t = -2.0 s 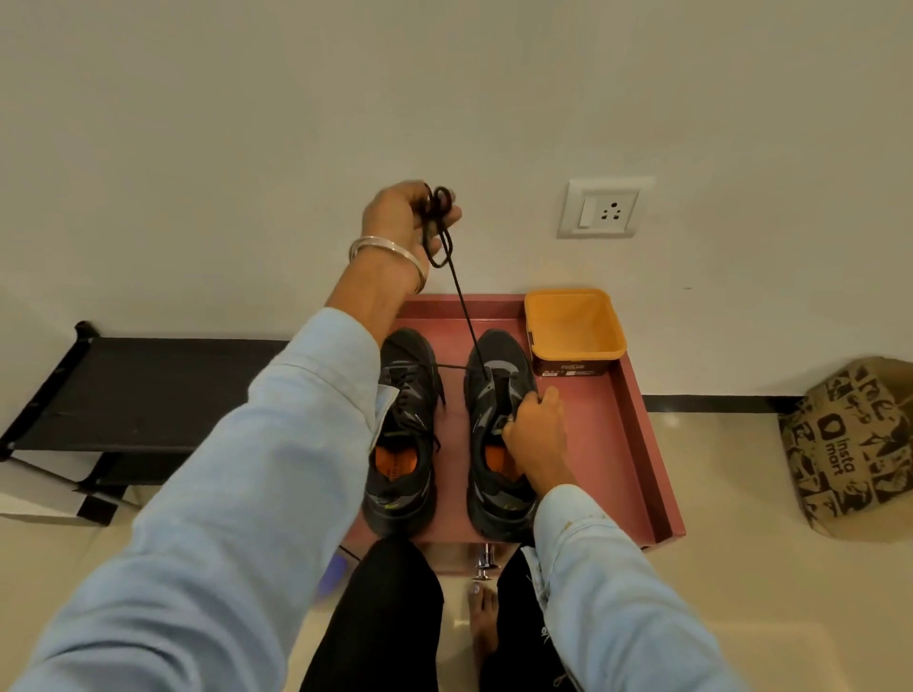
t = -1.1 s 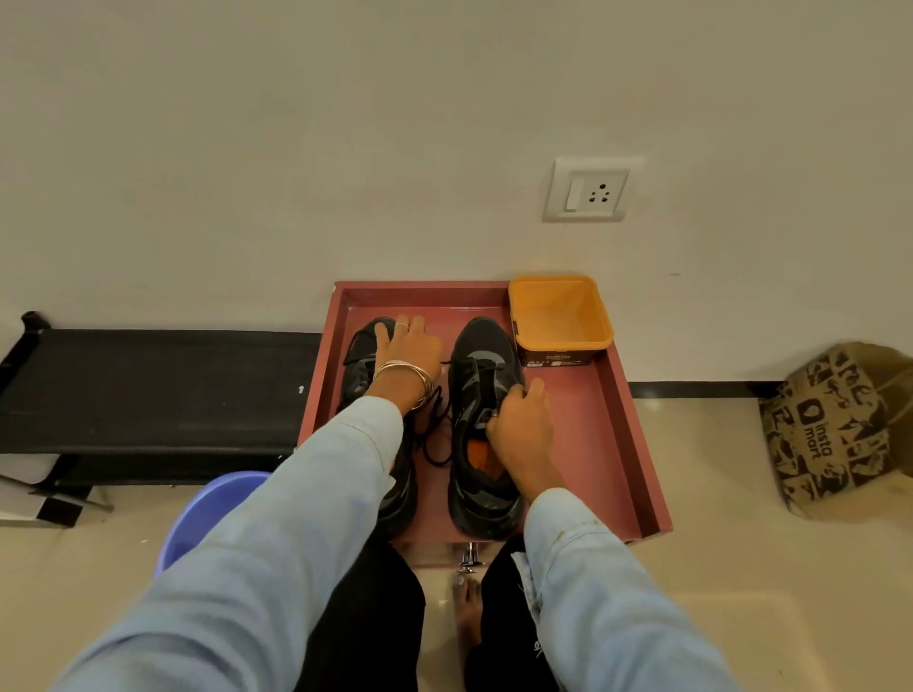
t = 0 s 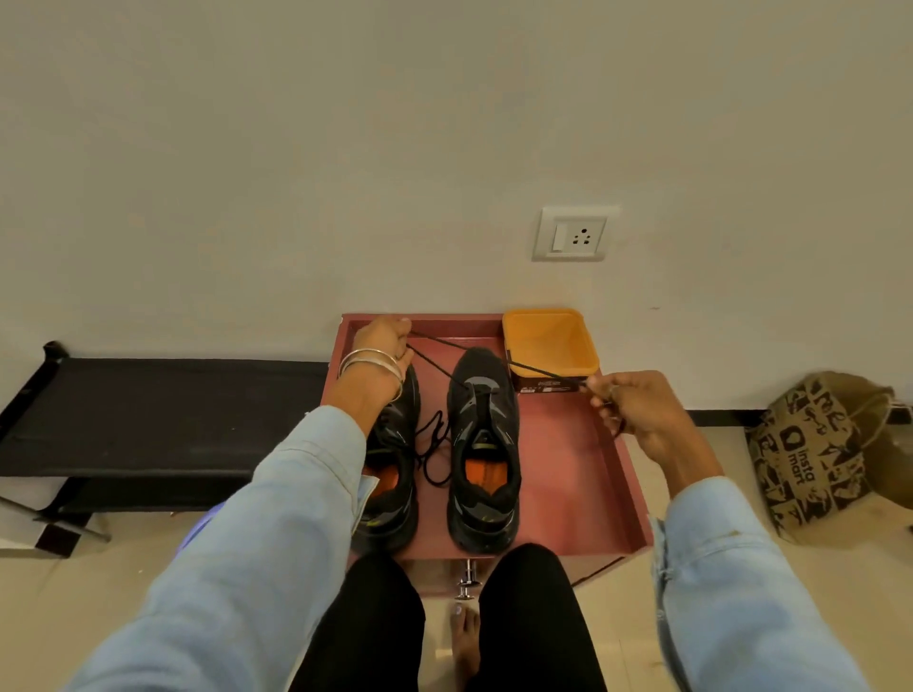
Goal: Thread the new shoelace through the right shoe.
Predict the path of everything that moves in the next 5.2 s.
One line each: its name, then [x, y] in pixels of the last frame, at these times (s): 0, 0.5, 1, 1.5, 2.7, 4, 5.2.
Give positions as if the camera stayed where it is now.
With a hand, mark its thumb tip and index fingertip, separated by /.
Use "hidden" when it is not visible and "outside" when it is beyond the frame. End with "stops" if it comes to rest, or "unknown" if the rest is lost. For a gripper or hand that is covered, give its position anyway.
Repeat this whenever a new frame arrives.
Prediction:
black shoelace: [449, 350] [480, 381] [481, 386] [488, 396] [496, 397] [489, 402] [519, 405]
left hand: [411, 331]/[415, 324] [495, 373]/[495, 338] [486, 367]/[488, 347] [482, 388]/[481, 393] [482, 405]/[490, 408] [483, 429]/[465, 408] [489, 412]/[470, 401]
right hand: [588, 381]/[580, 391] [509, 355]/[511, 359] [495, 361]/[494, 364] [482, 428]/[496, 407] [504, 400]/[503, 401] [506, 403]/[505, 405] [509, 377]/[511, 406]

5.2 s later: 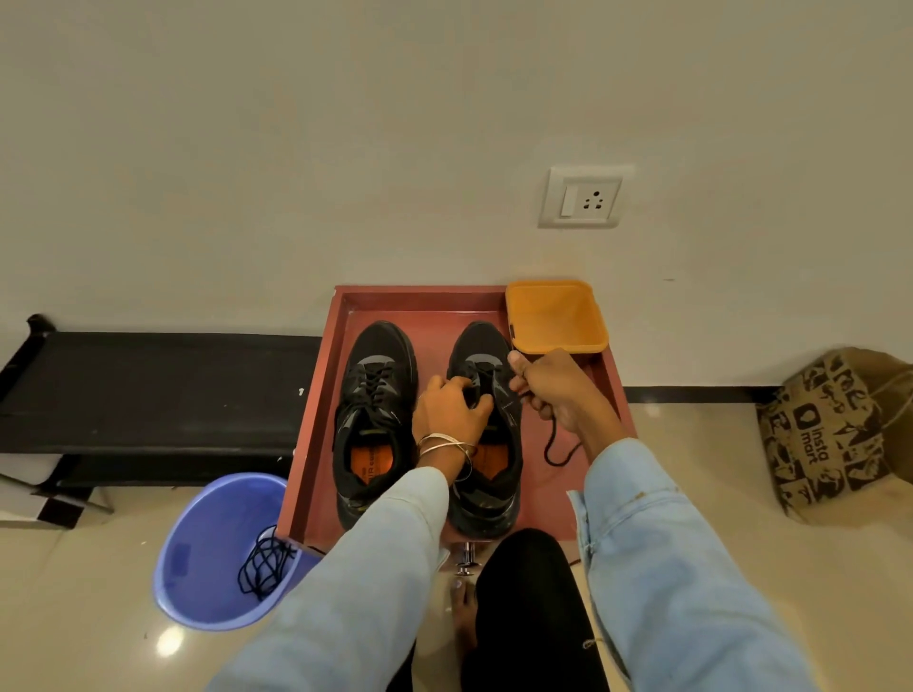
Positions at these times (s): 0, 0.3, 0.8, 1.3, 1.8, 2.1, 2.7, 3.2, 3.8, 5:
black shoelace: [521, 385] [519, 409] [482, 381] [477, 381] [473, 380] [470, 379] [447, 383] [461, 365] [456, 383] [467, 318]
left hand: [488, 392]/[468, 380] [483, 389]/[468, 373] [474, 383]/[467, 373] [464, 378]/[465, 373] [465, 382]/[467, 379] [452, 370]/[456, 374] [471, 309]/[481, 302] [441, 324]/[441, 343] [449, 366]/[423, 366] [436, 299]/[448, 277]
right hand: [510, 355]/[512, 386] [497, 385]/[494, 388] [483, 382]/[480, 381] [489, 391]/[479, 387] [480, 388]/[470, 385] [474, 404]/[487, 399] [495, 424]/[512, 415] [494, 430]/[526, 402] [493, 430]/[523, 407] [504, 346]/[491, 355]

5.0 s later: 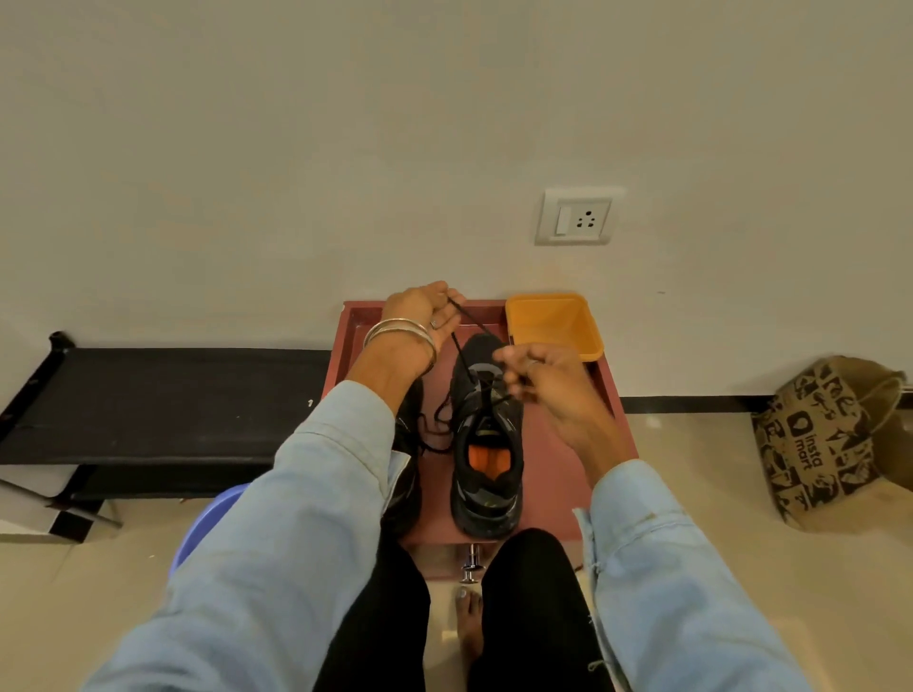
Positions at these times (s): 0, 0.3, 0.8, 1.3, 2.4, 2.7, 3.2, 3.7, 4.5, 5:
black shoelace: [471, 328] [479, 335] [490, 360] [492, 369] [499, 388] [496, 391] [496, 390] [495, 389] [513, 366] [518, 396]
left hand: [443, 311]/[453, 291] [417, 340]/[407, 310] [497, 341]/[504, 324] [489, 363]/[499, 338] [489, 384]/[480, 382] [490, 394]/[490, 402] [490, 394]/[492, 393] [489, 390]/[491, 393] [490, 410]/[471, 402] [488, 408]/[467, 400]
right hand: [506, 354]/[494, 362] [623, 342]/[621, 368] [505, 340]/[500, 353] [504, 362]/[498, 364] [512, 401]/[509, 383] [506, 411]/[503, 399] [503, 414]/[496, 407] [501, 386]/[501, 398] [560, 281]/[545, 277] [527, 364]/[515, 374]

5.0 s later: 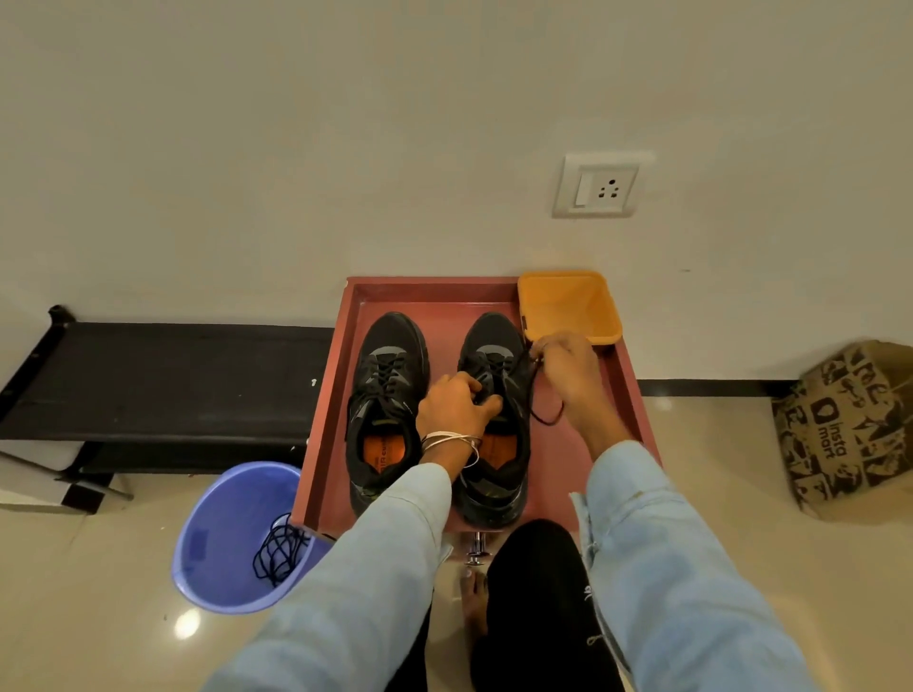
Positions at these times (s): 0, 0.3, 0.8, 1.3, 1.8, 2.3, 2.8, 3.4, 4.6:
black shoelace: [529, 381] [563, 320] [541, 387] [498, 371] [490, 374] [487, 373] [485, 372] [454, 341] [452, 376]
left hand: [497, 393]/[475, 383] [498, 394]/[477, 387] [502, 389]/[480, 380] [485, 388]/[478, 371] [475, 380]/[477, 371] [477, 370]/[477, 373] [467, 368]/[464, 378] [431, 218]/[443, 228] [442, 315]/[449, 324]
right hand: [540, 347]/[527, 357] [615, 281]/[607, 277] [593, 369]/[580, 373] [503, 372]/[501, 374] [497, 378]/[492, 380] [491, 380]/[487, 378] [488, 394]/[510, 375] [509, 415]/[522, 423] [507, 421]/[533, 394]

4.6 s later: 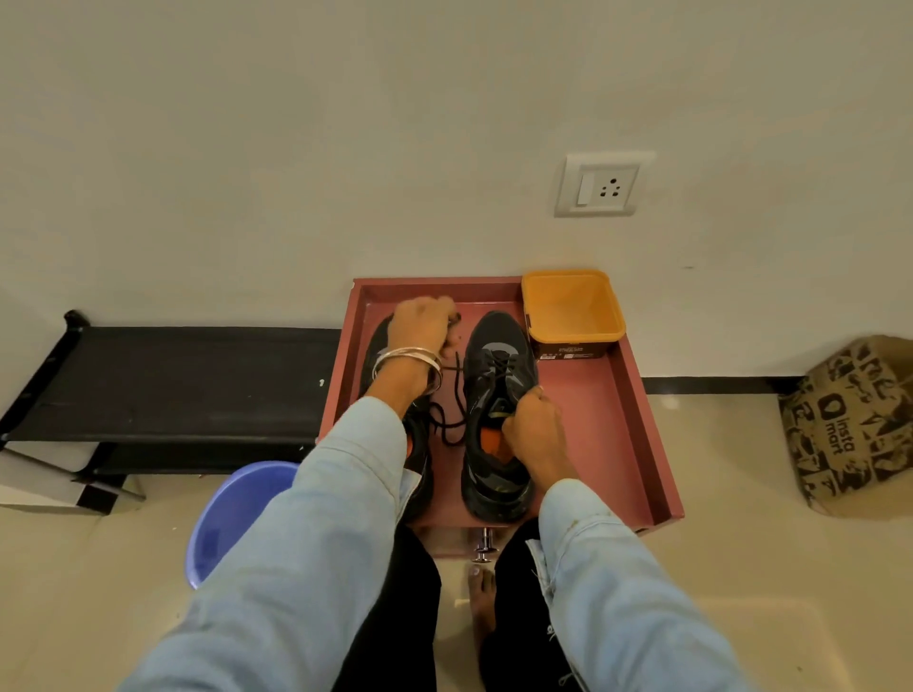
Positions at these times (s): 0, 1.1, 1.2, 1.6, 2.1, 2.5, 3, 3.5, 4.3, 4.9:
black shoelace: [458, 374] [482, 348] [500, 334] [478, 318] [503, 351] [498, 363] [509, 371] [511, 369] [510, 374] [511, 378]
left hand: [448, 314]/[455, 323] [494, 307]/[509, 307] [501, 298]/[522, 291] [428, 315]/[423, 288] [507, 337]/[512, 309] [490, 348]/[492, 353] [496, 368]/[488, 370] [500, 374]/[496, 379] [498, 380]/[503, 388] [504, 378]/[509, 384]
right hand: [513, 419]/[538, 392] [483, 361]/[481, 349] [473, 353]/[465, 351] [612, 346]/[598, 355] [509, 319]/[510, 323] [507, 379]/[516, 369] [518, 391]/[517, 392] [513, 395]/[508, 384] [517, 379]/[511, 379] [512, 384]/[513, 379]

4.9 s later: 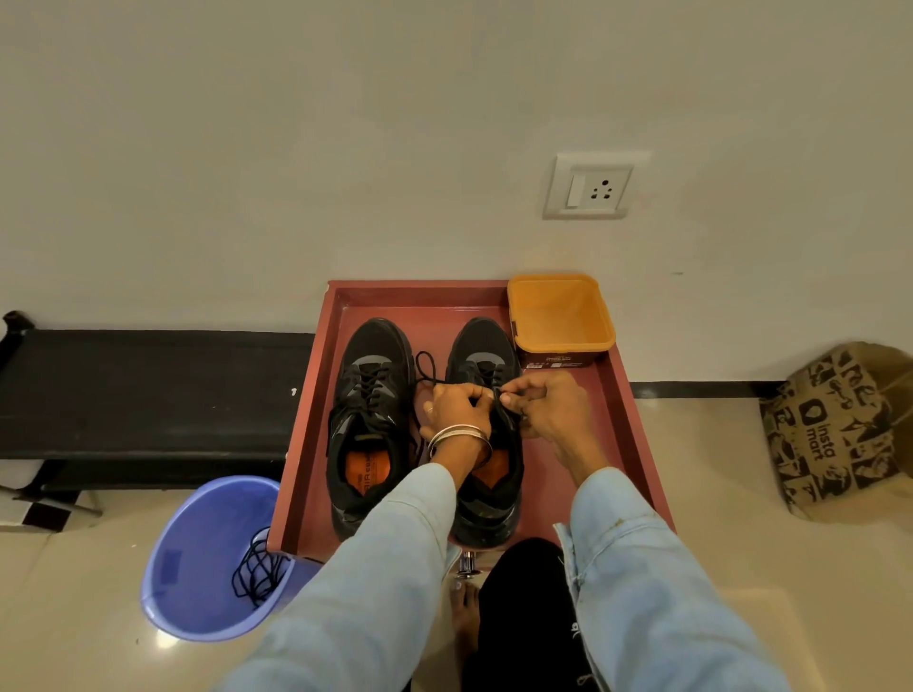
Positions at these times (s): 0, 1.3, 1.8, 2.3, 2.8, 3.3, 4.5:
black shoelace: [496, 391] [530, 387] [542, 452] [484, 396] [482, 395] [479, 395] [437, 324]
left hand: [489, 391]/[495, 398] [490, 410]/[464, 402] [491, 415]/[471, 394] [477, 404]/[471, 395] [477, 405]/[471, 396] [467, 398]/[468, 393] [383, 188]/[387, 187]
right hand: [498, 399]/[499, 393] [558, 354]/[548, 358] [573, 380]/[575, 386] [492, 398]/[489, 404] [487, 399]/[483, 404] [482, 409]/[482, 405] [497, 439]/[518, 449]

